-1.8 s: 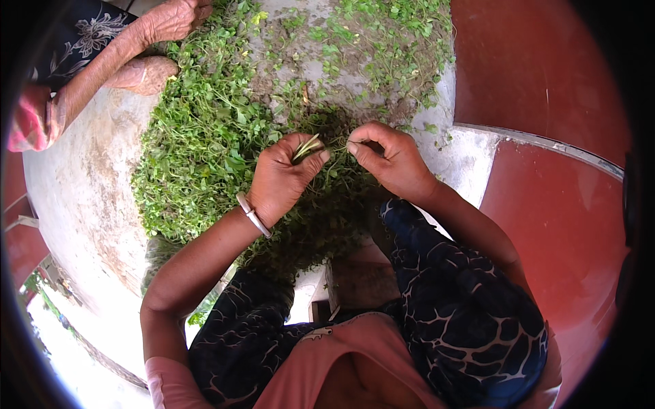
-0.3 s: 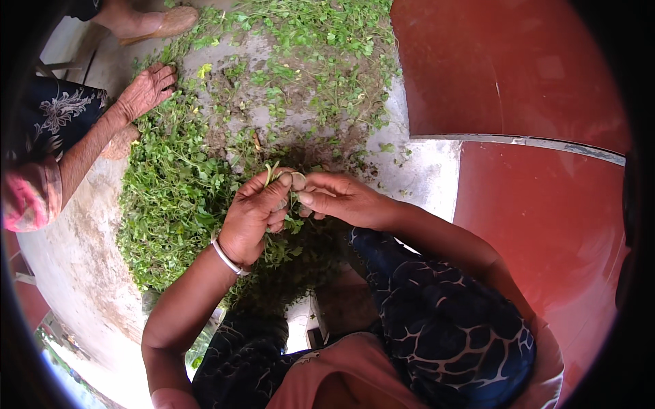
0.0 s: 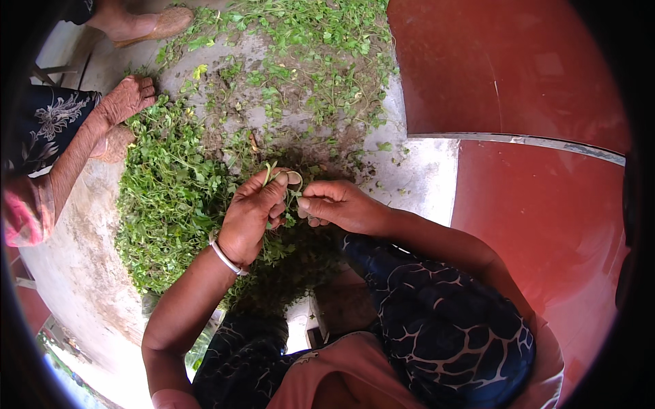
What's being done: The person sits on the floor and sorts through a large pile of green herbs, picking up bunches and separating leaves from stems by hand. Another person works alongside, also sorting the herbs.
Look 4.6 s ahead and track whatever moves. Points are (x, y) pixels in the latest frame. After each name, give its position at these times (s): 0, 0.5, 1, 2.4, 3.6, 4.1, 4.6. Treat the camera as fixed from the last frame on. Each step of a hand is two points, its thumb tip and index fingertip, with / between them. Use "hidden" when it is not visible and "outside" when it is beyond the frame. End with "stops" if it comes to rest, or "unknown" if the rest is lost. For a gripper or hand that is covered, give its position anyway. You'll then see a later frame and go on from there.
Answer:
bunch of herb stems: (274, 180) (255, 174) (251, 177) (291, 173) (243, 183) (221, 185) (233, 231)
thin herb sprig: hidden hidden (353, 120) (321, 192) hidden hidden hidden
left hand: (285, 177)/(296, 179) (267, 171)/(273, 172) (264, 173)/(274, 177) (305, 175)/(310, 179) (257, 179)/(266, 190) (230, 177)/(239, 187) (247, 229)/(252, 241)
right hand: (302, 204)/(302, 215) (345, 139)/(343, 129) (367, 124)/(362, 118) (314, 164)/(314, 159) (340, 105)/(348, 86) (342, 124)/(333, 108) (290, 166)/(279, 146)

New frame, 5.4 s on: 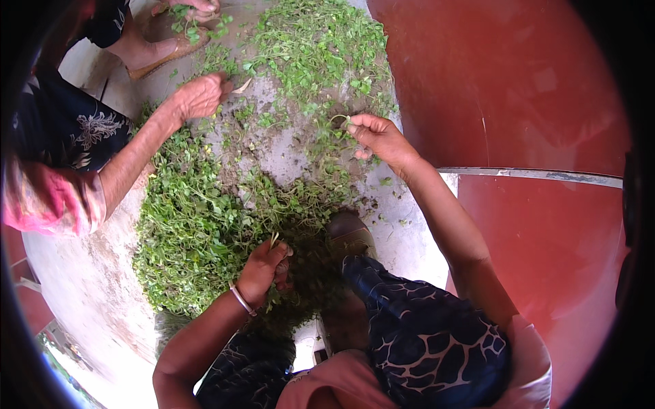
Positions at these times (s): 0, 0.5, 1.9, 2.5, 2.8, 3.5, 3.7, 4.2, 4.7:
bunch of herb stems: (274, 245) (277, 234) (268, 216) (280, 232) (280, 231) (275, 202) (309, 217) (318, 232) (315, 236)
curved herb sprig: (338, 119) (358, 128) hidden hidden hidden hidden hidden hidden hidden
leafy herb sprig: hidden hidden hidden hidden (321, 164) (317, 189) (325, 209) (331, 224) (330, 225)
left hand: (285, 243)/(289, 254) (289, 232)/(290, 245) (282, 206)/(290, 218) (301, 238)/(296, 236) (301, 235)/(294, 236) (296, 202)/(296, 191) (305, 219)/(315, 186) (304, 231)/(320, 199) (301, 234)/(313, 212)
right hand: (351, 128)/(347, 125) (373, 135)/(378, 124) (333, 198)/(338, 187) (364, 182)/(364, 175) (330, 166)/(342, 163) (329, 188)/(330, 190) (328, 198)/(328, 200) (327, 216)/(324, 217) (326, 217)/(323, 220)

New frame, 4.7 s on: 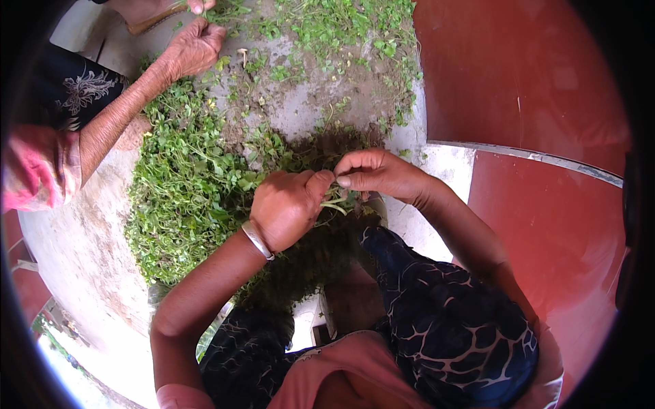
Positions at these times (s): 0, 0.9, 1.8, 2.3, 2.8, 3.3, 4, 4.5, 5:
bunch of herb stems: (327, 204) (290, 179) (260, 299) (282, 293) (290, 294) (286, 306) (266, 307) (280, 357) (272, 302)
handful of leafy herbs: hidden hidden hidden hidden hidden hidden (347, 24) (361, 9) (368, 94)
left hand: (311, 201)/(327, 178) (299, 182)/(297, 181) (279, 297)/(281, 289) (306, 293)/(307, 286) (315, 295)/(317, 289) (310, 308)/(313, 302) (289, 310)/(291, 303) (311, 355)/(306, 347) (286, 294)/(293, 292)
right hand: (341, 184)/(337, 187) (326, 206)/(319, 200) (345, 142)/(343, 132) (332, 68)/(327, 48) (333, 93)/(329, 81) (348, 76)/(344, 63) (335, 38)/(344, 22) outside (402, 106)/(407, 90)

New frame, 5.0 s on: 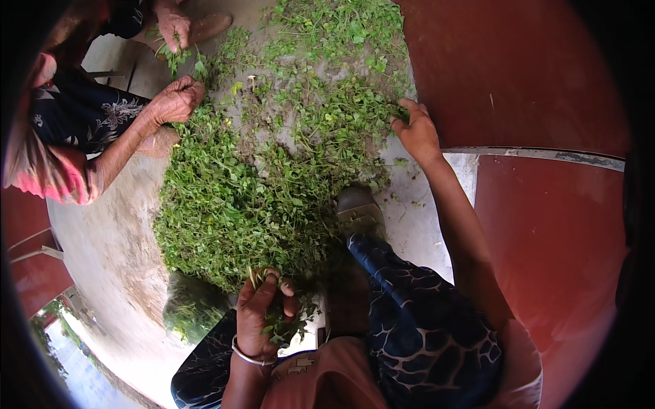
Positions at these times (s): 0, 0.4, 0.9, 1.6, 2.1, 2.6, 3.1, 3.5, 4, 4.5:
bunch of herb stems: (260, 281) (298, 221) (294, 222) (312, 217) (341, 222) (303, 209) (275, 211) (277, 216) (302, 219) (331, 232)
handful of leafy herbs: (366, 108) (338, 110) (338, 110) hidden hidden hidden hidden hidden hidden hidden
long herb sprig: hidden hidden (331, 148) (337, 181) (347, 204) (344, 197) hidden hidden hidden hidden
left hand: (273, 276)/(278, 274) (311, 219)/(316, 216) (313, 214)/(315, 218) (324, 214)/(316, 195) (336, 227)/(337, 199) (314, 203)/(321, 209) (285, 198)/(294, 204) (285, 203)/(292, 214) (318, 213)/(312, 210) (332, 231)/(336, 210)
right hand: (396, 117)/(402, 101) (322, 153)/(323, 139) (352, 152)/(353, 145) (360, 183)/(358, 186) (355, 206)/(354, 210) (363, 195)/(363, 196) (366, 191)/(369, 182) (341, 217)/(348, 209) (360, 210)/(363, 204) (356, 215)/(355, 212)

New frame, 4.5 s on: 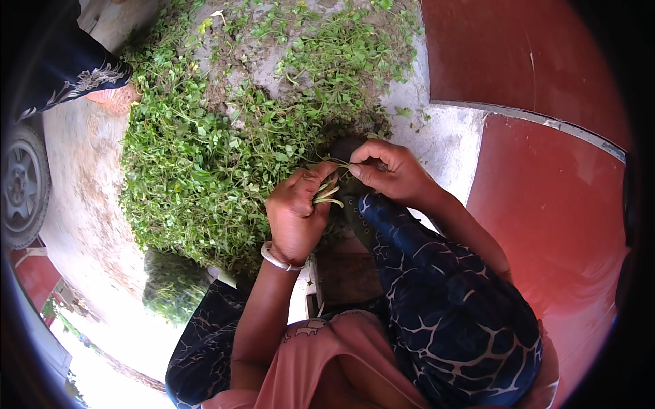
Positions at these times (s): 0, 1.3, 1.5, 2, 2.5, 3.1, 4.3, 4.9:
bunch of herb stems: (324, 194) (267, 168) (258, 165) (291, 171) (299, 169) (297, 169) (273, 170) (277, 168)
leafy herb sprig: hidden hidden hidden (336, 106) (364, 126) (341, 165) hidden hidden
long leafy herb sprig: hidden hidden hidden hidden hidden hidden (383, 39) (336, 149)
left hand: (326, 192)/(331, 167) (285, 154)/(292, 163) (273, 154)/(278, 163) (305, 164)/(307, 169) (318, 159)/(324, 169) (308, 157)/(327, 169) (284, 157)/(306, 173) (300, 157)/(303, 152)
right hand: (355, 173)/(354, 169) (363, 161)/(361, 162) (358, 153)/(354, 147) (351, 115)/(347, 106) (382, 117)/(371, 121) (354, 168)/(338, 160) (386, 44)/(381, 50) (360, 124)/(359, 126)

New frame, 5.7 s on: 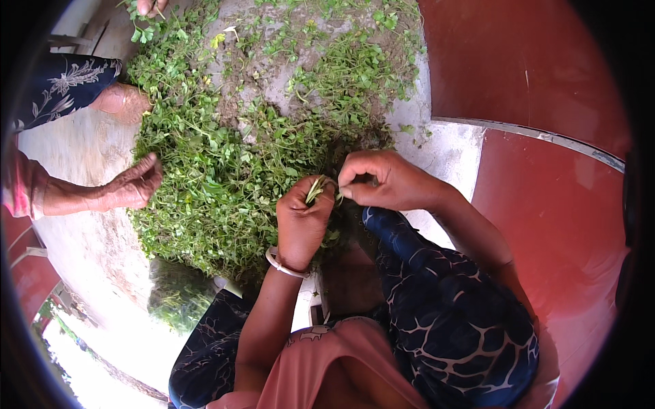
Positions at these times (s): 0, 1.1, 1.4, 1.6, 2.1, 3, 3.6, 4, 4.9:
bunch of herb stems: (315, 191) (296, 185) (313, 187) (309, 189) (283, 188) (293, 187) (270, 183) (276, 185) (291, 185)
long herb sprig: hidden (300, 89) (300, 89) (307, 84) (335, 138) (309, 174) hidden hidden hidden
curved herb sprig: hidden hidden hidden hidden hidden hidden (366, 63) (362, 72) (354, 114)
left hand: (330, 185)/(332, 184) (308, 176)/(315, 185) (329, 180)/(332, 189) (324, 181)/(328, 190) (308, 179)/(310, 181) (309, 179)/(314, 183) (283, 178)/(294, 187) (292, 172)/(297, 189) (314, 174)/(317, 170)
right hand: (348, 192)/(348, 187) (364, 114)/(367, 107) (329, 97)/(320, 91) (329, 89)/(323, 84) (347, 92)/(338, 90) (319, 175)/(313, 173) (378, 81)/(381, 72) (367, 75)/(371, 75) (388, 121)/(381, 124)

